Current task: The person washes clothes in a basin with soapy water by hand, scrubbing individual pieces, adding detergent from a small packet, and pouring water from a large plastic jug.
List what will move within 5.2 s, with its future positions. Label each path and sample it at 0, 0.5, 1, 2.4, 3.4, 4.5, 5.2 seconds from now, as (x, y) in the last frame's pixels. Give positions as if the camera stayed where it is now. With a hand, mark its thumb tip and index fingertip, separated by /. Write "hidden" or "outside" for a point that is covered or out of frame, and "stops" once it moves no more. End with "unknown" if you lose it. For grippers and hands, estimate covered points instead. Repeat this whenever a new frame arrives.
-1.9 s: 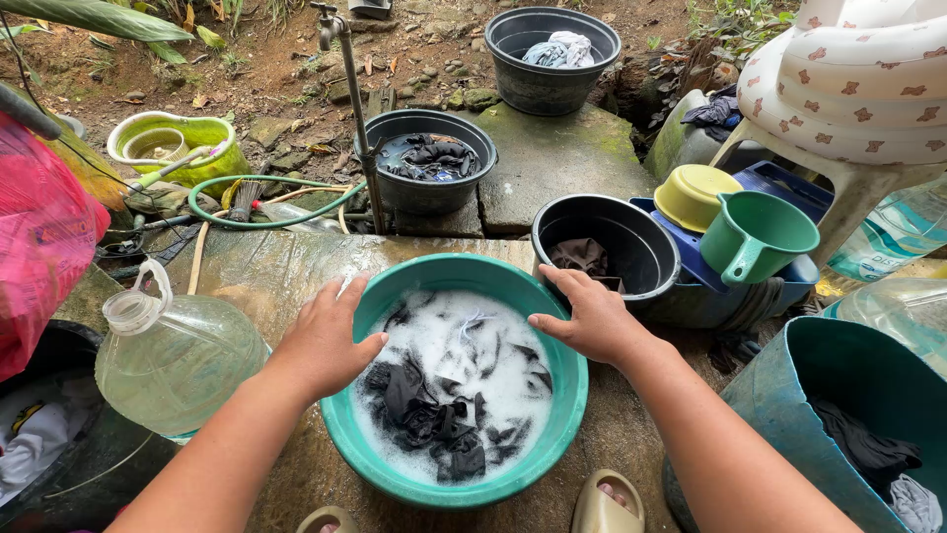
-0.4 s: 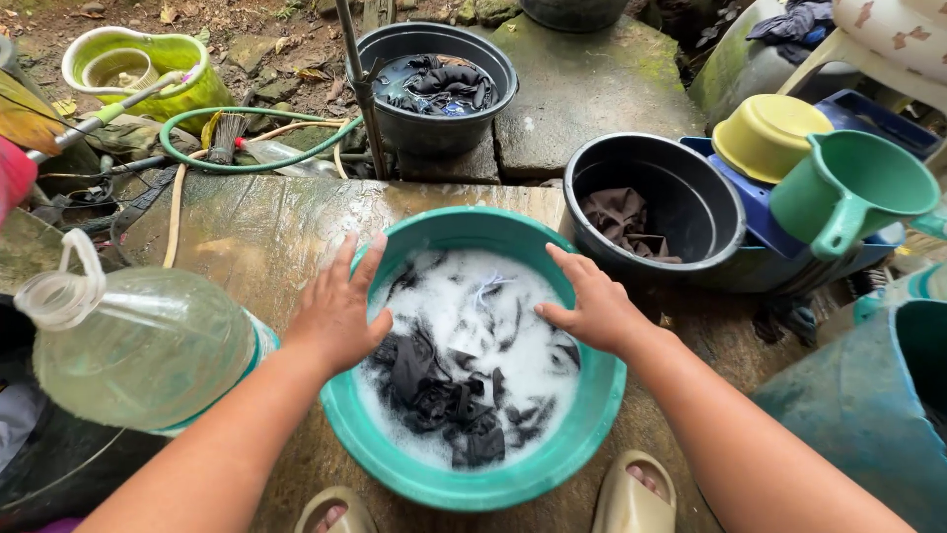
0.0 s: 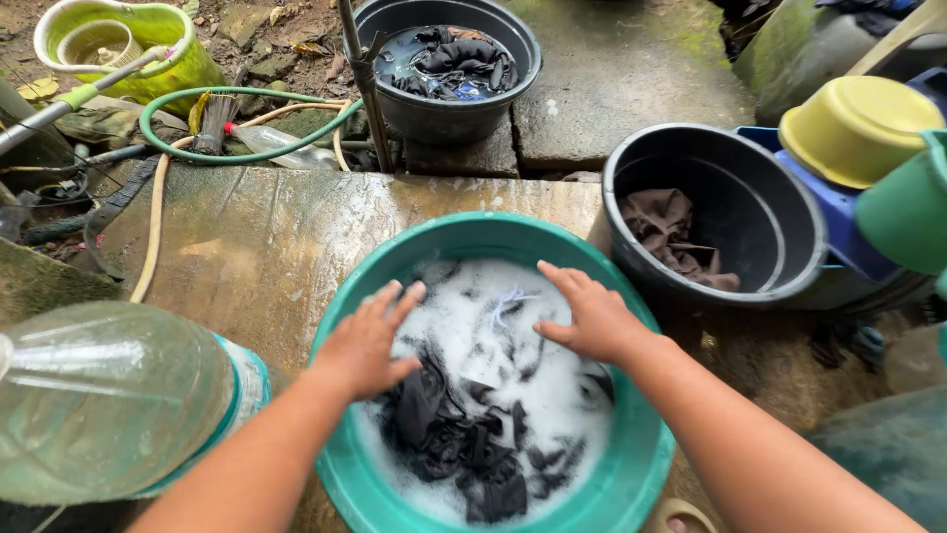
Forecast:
black garment: (426, 415) (448, 425) (442, 396) (532, 338) (488, 449) (514, 425) (503, 476)
left hand: (413, 366)/(418, 286) (425, 404)/(419, 365) (429, 355)/(433, 312) (479, 264)/(462, 263) (485, 375)/(491, 342) (467, 370)/(496, 331) (481, 357)/(515, 371)
right hand: (538, 329)/(540, 262) (481, 459)/(464, 375) (505, 429)/(507, 412) (594, 317)/(585, 295) (473, 519)/(476, 426) (571, 352)/(571, 334) (454, 415)/(469, 406)

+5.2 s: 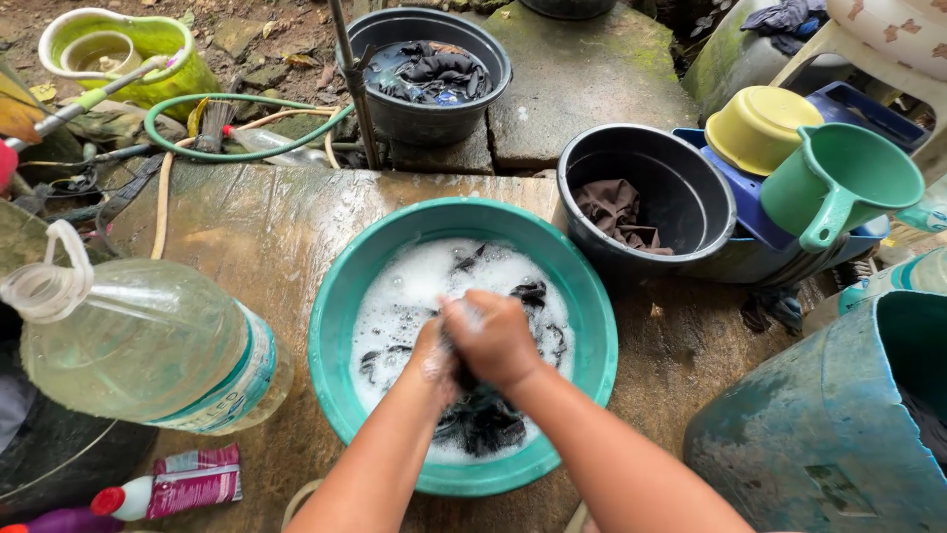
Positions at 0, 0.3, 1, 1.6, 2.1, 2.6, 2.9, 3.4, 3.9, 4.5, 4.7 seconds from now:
black garment: (466, 373) (463, 341) (435, 314) (461, 368) (452, 334) (447, 320) (465, 368) (462, 318) (421, 300) (473, 350) (460, 329)
left hand: (453, 303)/(479, 314) (444, 308)/(452, 297) (426, 295)/(452, 303) (426, 324)/(462, 329) (448, 292)/(463, 289) (405, 290)/(446, 304) (451, 321)/(470, 335) (456, 319)/(468, 311) (386, 229)/(424, 232) (463, 312)/(482, 320) (441, 287)/(463, 292)
right hand: (429, 323)/(441, 322) (481, 283)/(500, 292) (487, 350)/(462, 307) (417, 342)/(425, 340) (492, 323)/(480, 283) (487, 323)/(475, 306) (434, 320)/(465, 333) (491, 257)/(477, 262) (485, 330)/(475, 303) (478, 288)/(495, 290) (482, 338)/(490, 287)

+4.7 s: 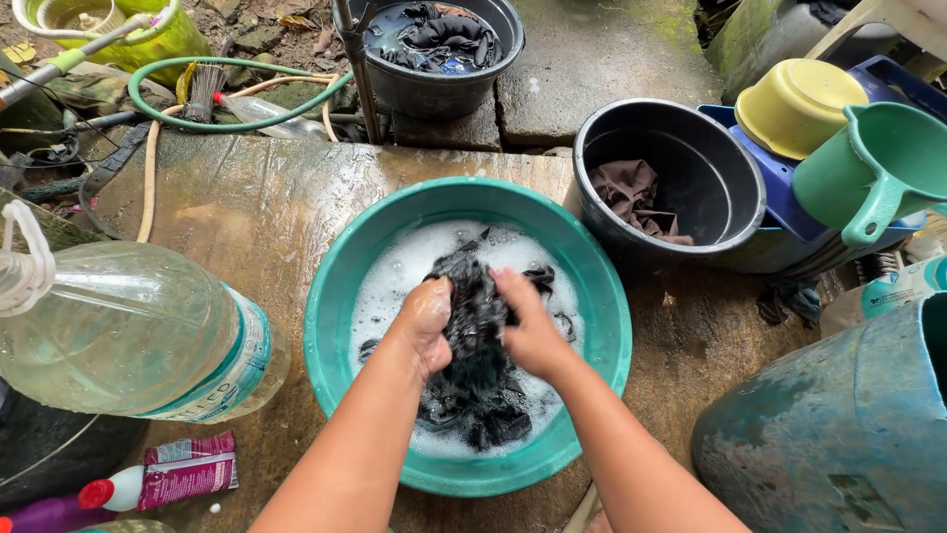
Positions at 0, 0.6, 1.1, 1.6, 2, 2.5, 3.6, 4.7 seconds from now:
black garment: (473, 318) (474, 310) (496, 302) (492, 286) (481, 315) (498, 316) (473, 316) (476, 332)
left hand: (454, 274)/(478, 279) (469, 280)/(482, 285) (486, 296)/(498, 295) (476, 248)/(498, 238) (480, 284)/(508, 301) (470, 288)/(479, 287) (478, 290)/(498, 303) (464, 282)/(483, 296)
right hand: (496, 328)/(506, 274) (461, 310)/(468, 307) (544, 232)/(521, 255) (486, 358)/(483, 328) (484, 311)/(486, 306) (523, 271)/(529, 260) (459, 279)/(496, 301) (470, 279)/(484, 290)

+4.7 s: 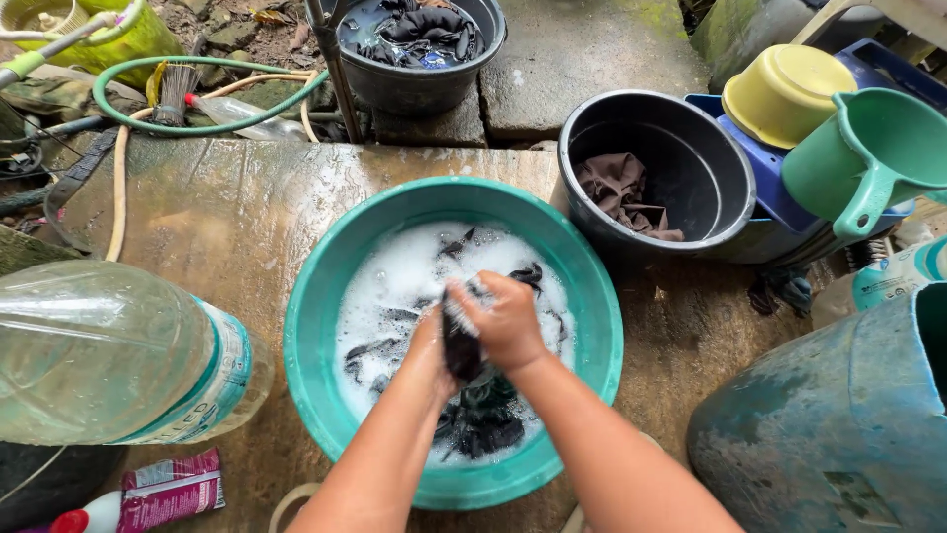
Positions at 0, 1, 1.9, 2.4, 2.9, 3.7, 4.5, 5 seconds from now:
black garment: (462, 343) (444, 303) (452, 360) (424, 381) stops
black garment: (485, 429) (485, 429) (485, 429) (485, 429) (456, 436) (482, 463) (484, 378) (506, 322)
left hand: (447, 292)/(468, 305) (417, 365)/(424, 305) (435, 316)/(420, 309) (417, 352)/(391, 288) (400, 465)/(403, 380) (460, 436)/(440, 432) (487, 367)/(479, 341) (480, 297)/(467, 284)
right hand: (452, 291)/(467, 301) (482, 369)/(455, 316) (467, 312)/(450, 304) (496, 392)/(499, 351) (499, 428)/(504, 395) (527, 461)/(516, 457) (510, 385)/(516, 321) (565, 321)/(560, 291)

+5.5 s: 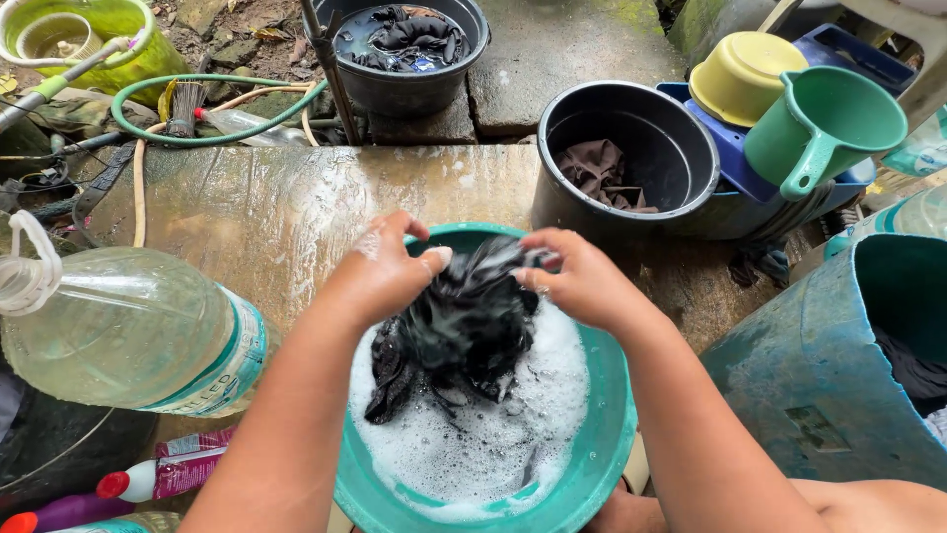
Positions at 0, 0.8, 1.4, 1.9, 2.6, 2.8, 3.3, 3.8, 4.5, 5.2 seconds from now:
black garment: (471, 318) (487, 337) (487, 337) (487, 337) (487, 337) (487, 337) (487, 337) hidden hidden hidden
brown garment: (599, 175) (599, 175) (585, 207) (634, 125) (685, 59) (703, 98) (704, 258) (493, 307) (473, 320) (511, 351)
left hand: (445, 250)/(417, 239) (508, 165)/(495, 151) (481, 155)/(465, 149) (499, 140)/(482, 127) (528, 159)/(502, 114) (579, 190)/(554, 127) (625, 277)/(633, 252) (443, 306)/(424, 249) (436, 364)/(396, 300) (456, 436)/(430, 394)
right hand: (517, 276)/(514, 240) (568, 206)/(579, 154) (594, 217)/(569, 196) (661, 116)/(665, 83) (765, 31)/outside (703, 133)/(729, 66) (714, 303)/(725, 231) (522, 314)/(533, 272) (486, 319)/(489, 319) (503, 318)/(504, 324)

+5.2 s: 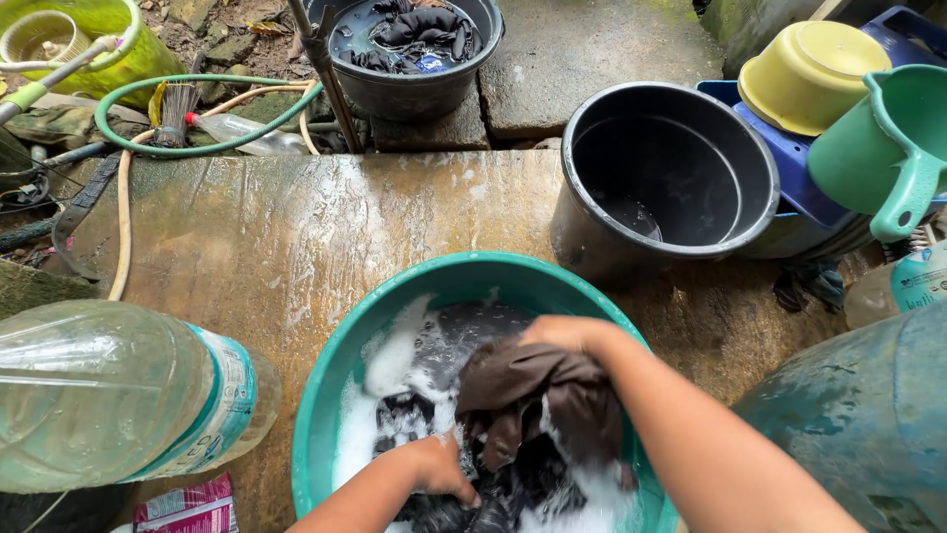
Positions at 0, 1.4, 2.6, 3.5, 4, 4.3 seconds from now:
brown garment: (536, 397) (483, 333) (490, 373) (485, 360) (489, 355) (494, 360)
left hand: (474, 504)/(444, 443) (446, 386)/(471, 344) (440, 412)/(424, 381) (413, 377)/(407, 309) (449, 435)/(441, 360) (461, 426)/(442, 391)
right hand: (526, 355)/(527, 360) (529, 377)/(506, 366) (548, 382)/(534, 368) (518, 403)/(502, 331) (501, 421)/(518, 352) (520, 385)/(523, 378)

